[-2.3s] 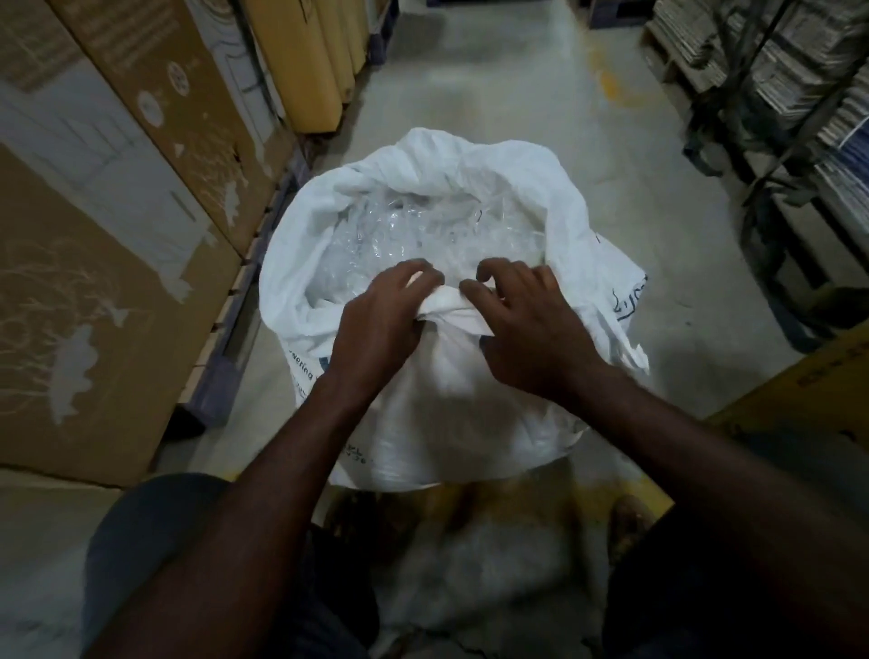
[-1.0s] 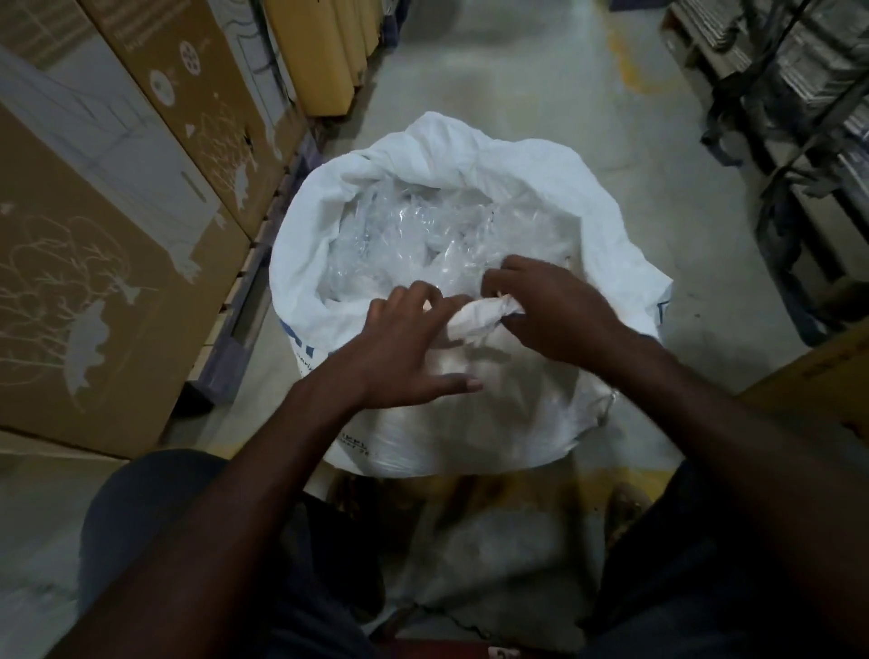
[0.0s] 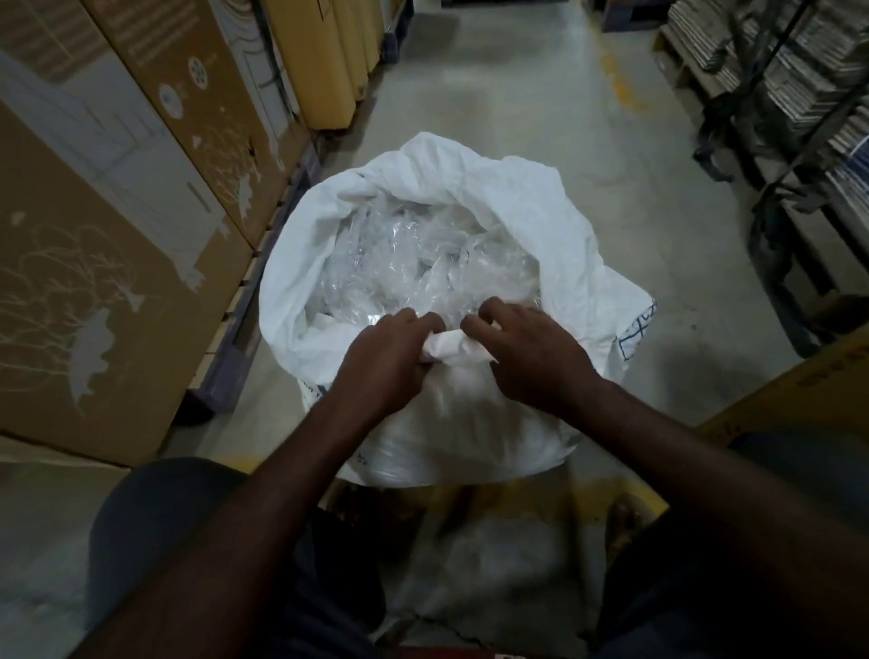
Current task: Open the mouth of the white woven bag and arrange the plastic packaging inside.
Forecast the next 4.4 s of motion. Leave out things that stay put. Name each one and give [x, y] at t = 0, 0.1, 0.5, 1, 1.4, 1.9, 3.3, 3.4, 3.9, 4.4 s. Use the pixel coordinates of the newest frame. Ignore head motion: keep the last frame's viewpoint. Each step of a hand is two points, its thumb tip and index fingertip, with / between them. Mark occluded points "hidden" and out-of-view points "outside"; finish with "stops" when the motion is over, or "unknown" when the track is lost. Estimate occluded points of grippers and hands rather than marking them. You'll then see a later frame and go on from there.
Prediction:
white woven bag: [452, 326] [447, 324] [447, 313] [412, 323] [410, 321] [412, 322] [421, 326] [423, 324] [411, 319] [416, 312]
crumpled clear plastic packaging: [424, 265] [424, 265] [424, 265] [424, 265] [424, 265] [367, 265] [405, 267] stops
left hand: [430, 363]/[443, 337] [421, 365]/[442, 348] [397, 341]/[411, 322] [432, 406]/[434, 342] [443, 377]/[436, 324] [445, 367]/[442, 337] [471, 386]/[436, 361] [467, 369]/[435, 349] [446, 342]/[437, 313] [502, 345]/[455, 333]
right hand: [501, 352]/[470, 324] [510, 395]/[467, 343] [568, 328]/[576, 288] [490, 363]/[467, 325] [460, 392]/[418, 299] [447, 301]/[424, 223] [523, 359]/[531, 330] [528, 328]/[536, 302] [497, 393]/[471, 292] [527, 306]/[505, 283]

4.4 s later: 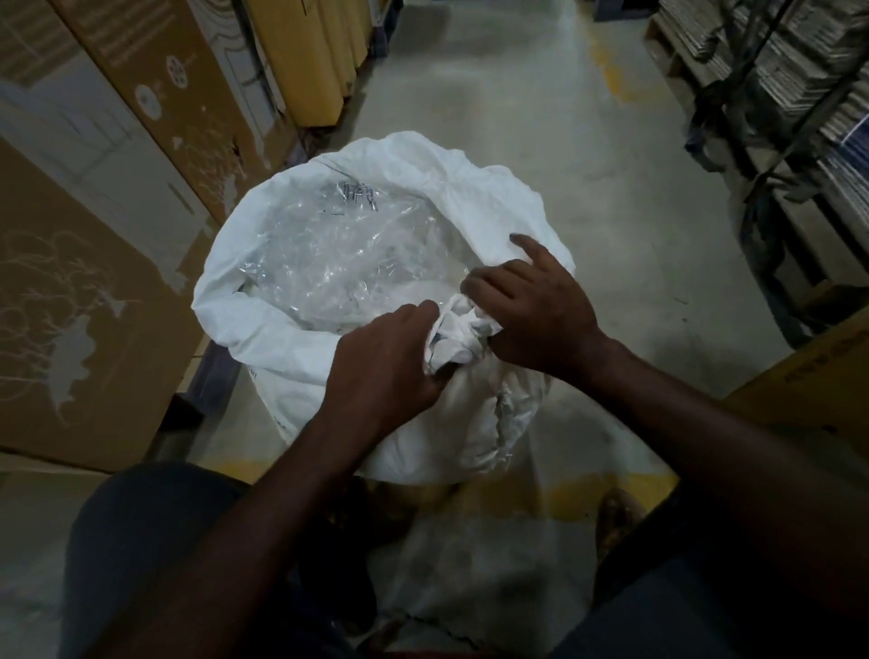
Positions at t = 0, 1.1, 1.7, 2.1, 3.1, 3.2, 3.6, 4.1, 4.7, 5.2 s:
white woven bag: [387, 315] [388, 330] [385, 322] [424, 311] [507, 270] [510, 264] [474, 262] [460, 275] [456, 275] [461, 270]
crumpled clear plastic packaging: [353, 255] [353, 255] [353, 255] [444, 214] [404, 214] stops
left hand: [473, 348]/[428, 336] [491, 417]/[460, 356] [491, 403]/[515, 384] [476, 333]/[519, 308] [412, 289]/[437, 248] [417, 300]/[439, 246] [414, 282]/[425, 238] [429, 315]/[413, 284] [417, 337]/[411, 315] [389, 331]/[395, 320]
right hand: [500, 307]/[479, 284] [493, 361]/[468, 336] [466, 276]/[434, 234] [609, 218]/[596, 205] [535, 289]/[514, 272] [549, 248]/[524, 244] [480, 292]/[467, 290] [484, 313]/[456, 257] [456, 312]/[444, 273] [470, 324]/[456, 293]

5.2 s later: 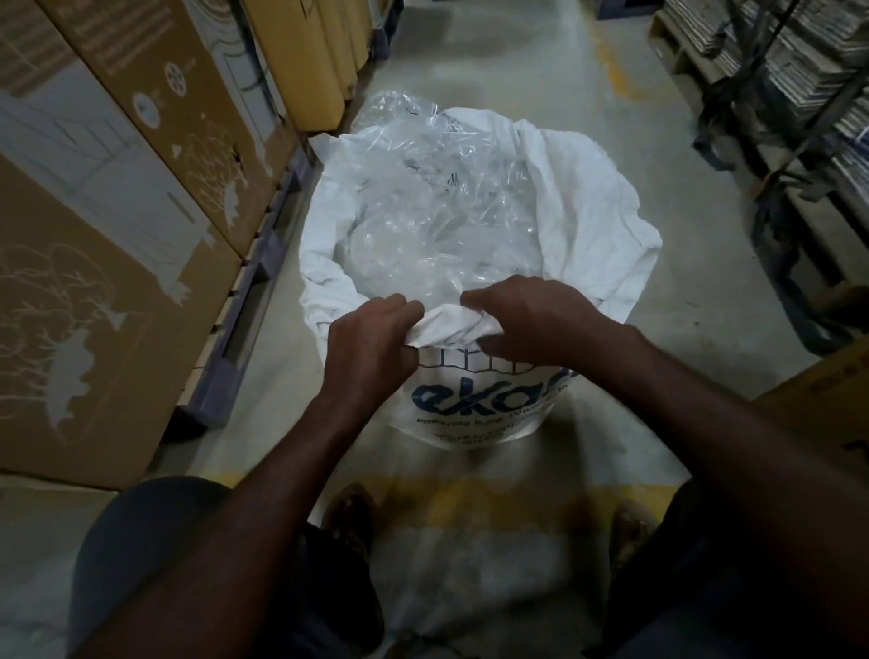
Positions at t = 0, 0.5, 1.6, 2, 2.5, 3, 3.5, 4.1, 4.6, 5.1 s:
white woven bag: [468, 283] [455, 287] [446, 293] [441, 294] [443, 291] [443, 290] [439, 285] [453, 285] [436, 291] [429, 298]
left hand: [393, 347]/[400, 337] [446, 399]/[452, 354] [483, 369]/[470, 310] [460, 369]/[462, 348] [455, 356]/[440, 349] [451, 314]/[446, 318] [441, 345]/[446, 289] [496, 368]/[484, 329] [457, 372]/[472, 335] [572, 362]/[528, 318]
right hand: [478, 339]/[463, 306] [464, 354]/[449, 351] [512, 329]/[505, 307] [513, 366]/[501, 333] [516, 385]/[496, 326] [502, 405]/[481, 321] [507, 301]/[497, 296] [523, 305]/[511, 296] [581, 313]/[524, 272] [547, 301]/[558, 300]

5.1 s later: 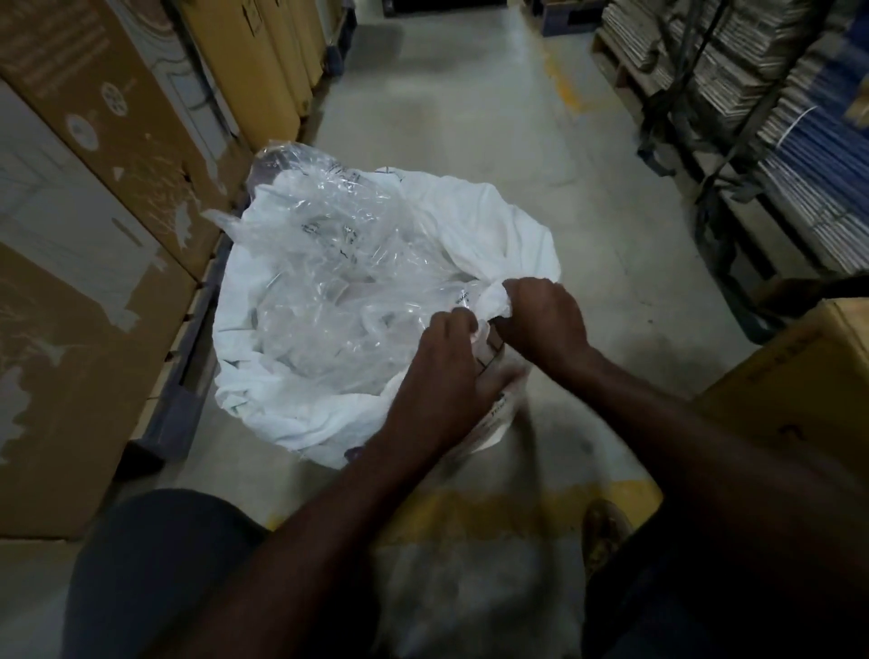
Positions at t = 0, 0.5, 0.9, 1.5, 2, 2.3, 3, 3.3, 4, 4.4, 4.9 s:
white woven bag: [383, 315] [368, 323] [380, 315] [389, 313] [381, 314] [381, 315] [381, 303] [373, 307] [367, 294] [370, 304] [382, 306]
left hand: [523, 370]/[480, 330] [441, 366]/[440, 327] [495, 408]/[508, 367] [492, 260]/[518, 184] [506, 203]/[512, 196] [474, 226]/[498, 199] [487, 187]/[524, 167] [496, 211]/[512, 201] [504, 200]/[505, 203] [511, 206]/[526, 184] [555, 295]/[519, 309]
right hand: [500, 311]/[510, 309] [483, 312]/[469, 307] [477, 299]/[496, 293] [535, 224]/[535, 216] [510, 271]/[520, 232] [546, 240]/[537, 223] [551, 235]/[544, 213] [532, 259]/[534, 220] [536, 224]/[532, 192] [524, 258]/[525, 242] [565, 271]/[555, 236]

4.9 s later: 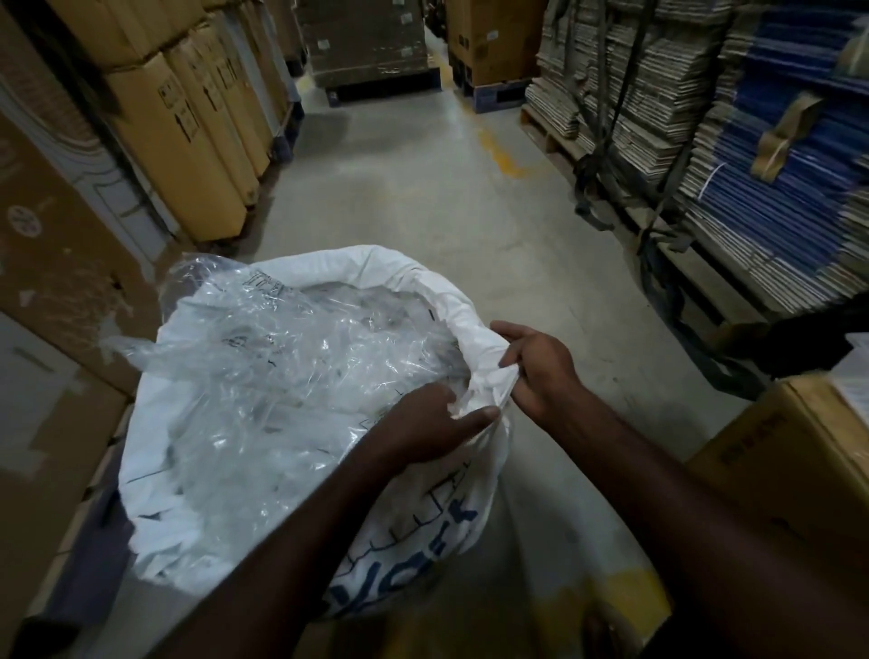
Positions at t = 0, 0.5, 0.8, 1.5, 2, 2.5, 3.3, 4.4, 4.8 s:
white woven bag: [315, 428] [309, 426] [315, 432] [319, 440] [336, 421] stops
crumpled clear plastic packaging: [292, 394] [292, 394] [292, 394] [292, 394] [292, 394] [299, 394] [323, 389] [304, 404] [335, 397]
left hand: [497, 411]/[462, 425] [425, 430]/[435, 400] [486, 468]/[453, 424] [438, 484]/[448, 416] [268, 563]/[212, 471] [281, 419]/[213, 356] [343, 435]/[328, 403] [271, 435]/[233, 337] [322, 458]/[286, 373]
right hand: [506, 375]/[492, 335] [502, 422]/[433, 380] [488, 396]/[471, 388] [474, 441]/[470, 431] [335, 604]/[268, 460] [364, 402]/[327, 378] [276, 372]/[247, 316] [258, 419]/[277, 357] [311, 425]/[322, 360]

